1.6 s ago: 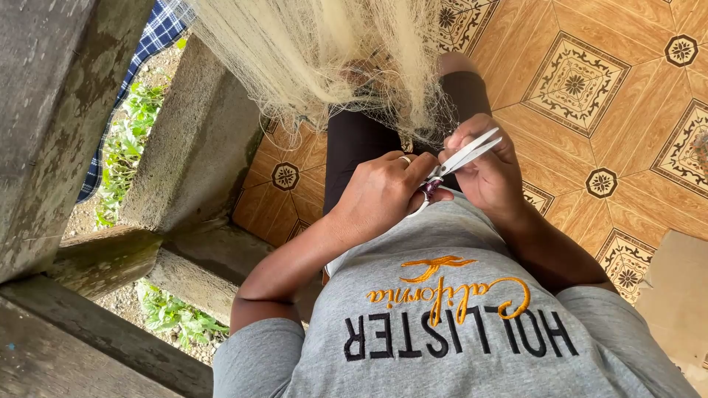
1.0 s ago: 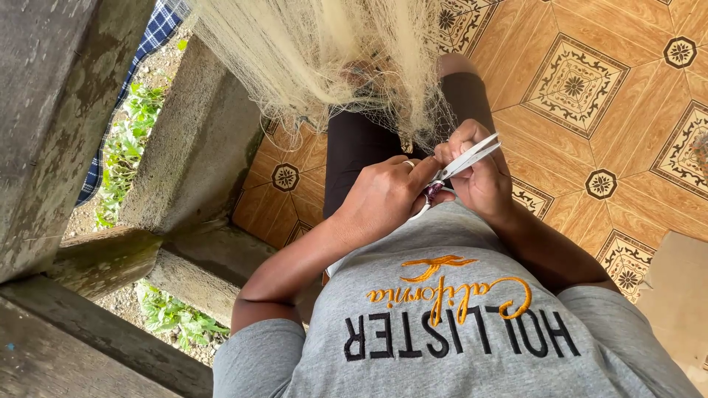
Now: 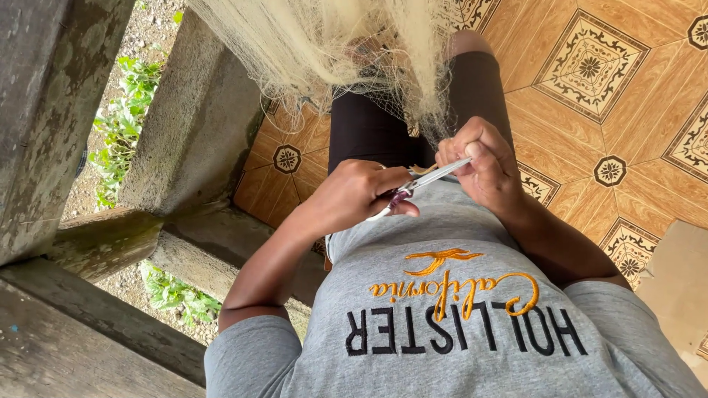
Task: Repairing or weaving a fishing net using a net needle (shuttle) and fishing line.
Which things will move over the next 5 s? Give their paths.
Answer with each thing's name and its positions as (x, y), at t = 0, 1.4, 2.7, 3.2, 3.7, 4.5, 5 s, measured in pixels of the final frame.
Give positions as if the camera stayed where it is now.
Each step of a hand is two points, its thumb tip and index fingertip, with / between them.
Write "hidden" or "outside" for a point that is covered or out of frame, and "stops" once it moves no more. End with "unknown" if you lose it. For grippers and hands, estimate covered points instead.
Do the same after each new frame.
small metal scissors: (414, 186) (456, 180) (445, 182) (356, 207) hidden hidden hidden
cream fishing net: (343, 44) (345, 44) (344, 47) (350, 58) (342, 50) (349, 25) (342, 19)
left hand: (417, 211)/(396, 196) (436, 182)/(449, 155) (436, 192)/(427, 184) (361, 220)/(353, 216) (386, 180)/(385, 178) (388, 167)/(399, 166) (437, 172)/(435, 147)
right hand: (470, 148)/(460, 160) (475, 148)/(469, 163) (482, 148)/(471, 159) (501, 117)/(495, 129) (544, 91)/(538, 104) (551, 78)/(545, 91) (555, 76)/(545, 90)

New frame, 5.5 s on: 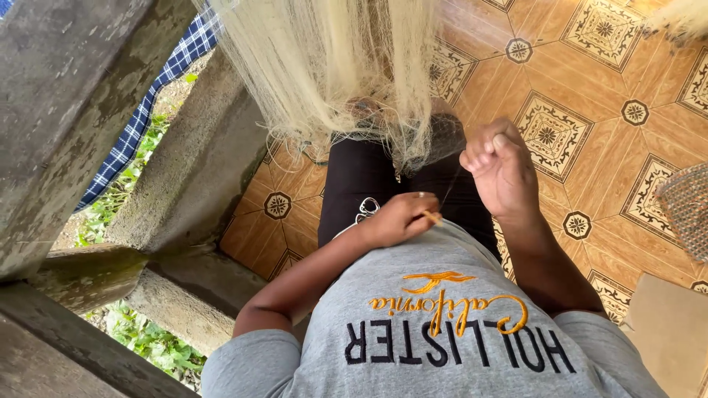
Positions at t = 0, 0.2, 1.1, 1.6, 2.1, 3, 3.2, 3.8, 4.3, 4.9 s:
orange net needle: (431, 217) (365, 190) (300, 164) (267, 158) (260, 130) (268, 133) (264, 133) (263, 135) (268, 135) (276, 135)
cream fishing net: (337, 72) (334, 74) (322, 83) (311, 91) (323, 94) (333, 91) (333, 89) (319, 90) (322, 91) (335, 91)
left hand: (436, 221)/(429, 221) (388, 183)/(402, 189) (339, 159)/(341, 162) (310, 157)/(314, 160) (302, 128)/(306, 130) (302, 130)/(307, 132) (300, 129)/(305, 131) (299, 128)/(304, 131) (308, 131)/(318, 134) (302, 133)/(324, 138)
right hand: (498, 138)/(494, 148) (475, 151)/(471, 162) (418, 140)/(408, 127) (370, 123)/(364, 124) (442, 94)/(439, 98) (435, 103)/(432, 84) (436, 101)/(433, 87) (425, 137)/(453, 122) (414, 130)/(391, 116) (399, 132)/(409, 137)

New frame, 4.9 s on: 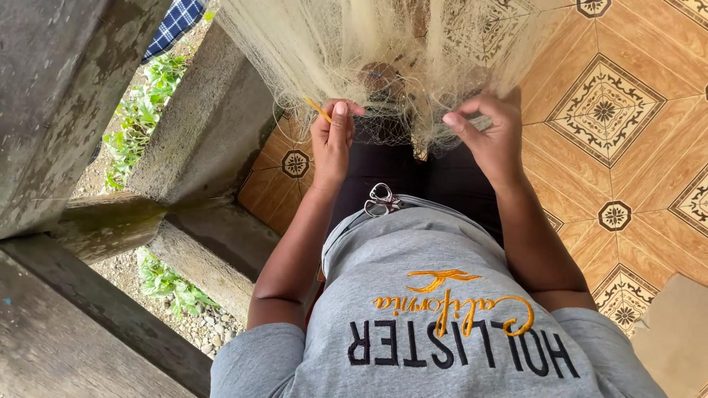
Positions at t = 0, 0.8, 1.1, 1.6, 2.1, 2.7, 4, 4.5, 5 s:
orange net needle: (322, 113) (313, 105) (311, 103) (312, 99) (315, 104) (321, 114) (331, 139) (318, 136) (313, 134)
cream fishing net: (382, 57) (369, 63) (368, 64) (371, 69) (371, 69) (375, 68) (366, 70) (360, 67) (365, 63)
left hand: (341, 104)/(362, 111) (333, 97)/(348, 117) (331, 98)/(346, 118) (334, 95)/(346, 115) (338, 98)/(348, 119) (366, 118)/(363, 104) (370, 138)/(368, 141) (357, 133)/(356, 135) (352, 132)/(351, 134)
right hand: (448, 112)/(458, 118) (478, 116)/(473, 119) (474, 118)/(469, 119) (480, 125)/(477, 123) (450, 98)/(477, 53) (450, 83)/(466, 44) (422, 127)/(433, 99) (422, 115)/(433, 82) (425, 105)/(415, 82)

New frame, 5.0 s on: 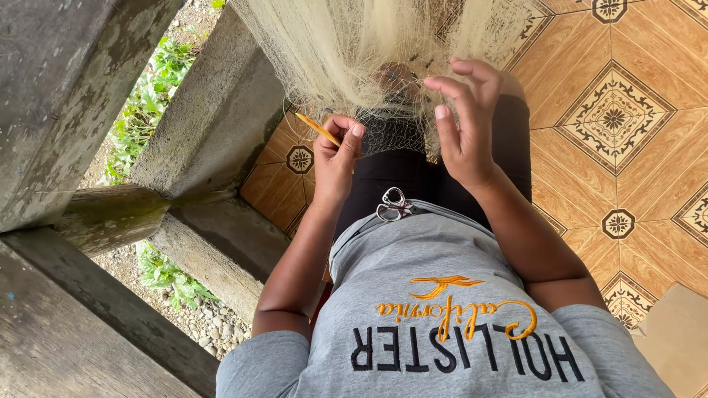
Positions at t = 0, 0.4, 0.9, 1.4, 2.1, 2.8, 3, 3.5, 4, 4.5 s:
orange net needle: (321, 130) (325, 134) (331, 136) (336, 137) (340, 137) (341, 148) (343, 150) (346, 150) (352, 151) (349, 141)
cream fishing net: (376, 60) (377, 61) (377, 61) (379, 60) (377, 60) (379, 42) (375, 31) (379, 31) (383, 34) (380, 38)
left hand: (360, 129)/(359, 131) (363, 132)/(362, 135) (370, 136)/(369, 139) (374, 137)/(372, 139) (377, 139)/(374, 141) (381, 145)/(380, 150) (380, 148)/(379, 151) (383, 150)/(380, 153) (388, 151)/(385, 154) (386, 141)/(383, 144)
right hand: (436, 104)/(426, 81) (433, 101)/(424, 77) (423, 94)/(421, 64) (420, 89)/(412, 84) (433, 80)/(435, 27) (449, 123)/(439, 91) (453, 120)/(440, 93) (449, 112)/(429, 92) (437, 98)/(427, 88) (439, 108)/(435, 98)

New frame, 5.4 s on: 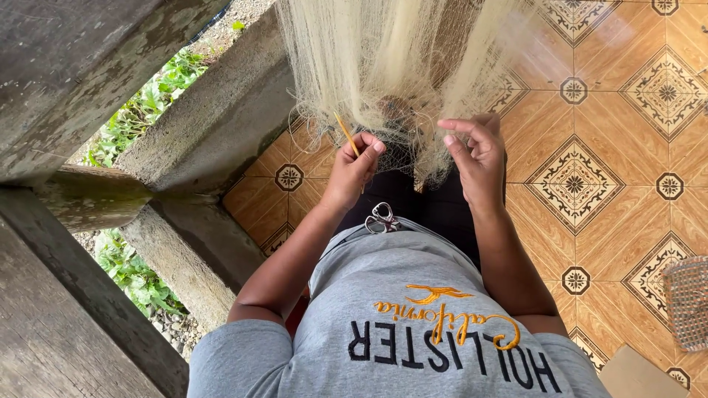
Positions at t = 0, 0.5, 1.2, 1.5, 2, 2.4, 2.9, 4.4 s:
orange net needle: (348, 137) (348, 135) (346, 136) (348, 136) (346, 137) (350, 139) (361, 147) (328, 145)
left hand: (380, 144)/(379, 148) (380, 144)/(380, 148) (379, 144)/(379, 149) (380, 145)/(380, 150) (379, 145)/(379, 150) (381, 147)/(381, 152) (392, 159)/(391, 163) (353, 138)/(354, 116)
right hand: (446, 132)/(443, 121) (444, 133)/(446, 126) (433, 137)/(426, 142) (441, 144)/(422, 130) (439, 146)/(418, 139) (434, 145)/(412, 141) (409, 144)/(416, 145) (456, 157)/(455, 156)

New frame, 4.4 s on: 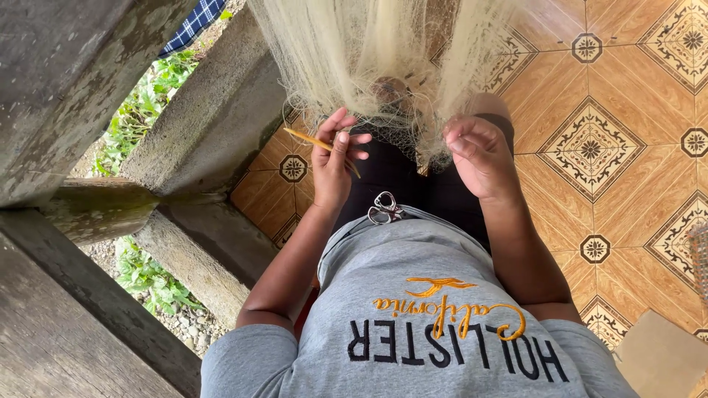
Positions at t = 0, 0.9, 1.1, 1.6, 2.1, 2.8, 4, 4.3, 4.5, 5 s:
orange net needle: (317, 143) (409, 158) (416, 152) (410, 148) (393, 149) (351, 124) (348, 134) (357, 136) (369, 141) (387, 137)
left hand: (342, 133)/(342, 110) (394, 164)/(401, 148) (394, 159)/(405, 146) (380, 153)/(395, 145) (405, 162)/(389, 144) (384, 135)/(377, 108) (377, 143)/(374, 148) (385, 145)/(382, 150) (398, 152)/(392, 155) (402, 151)/(394, 129)
right hand: (449, 142)/(449, 141) (436, 149)/(436, 143) (434, 148)/(435, 142) (432, 148)/(432, 141) (424, 153)/(423, 148) (423, 160)/(427, 157) (440, 155)/(426, 136) (443, 146)/(427, 120) (438, 133)/(431, 114) (437, 135)/(438, 128)

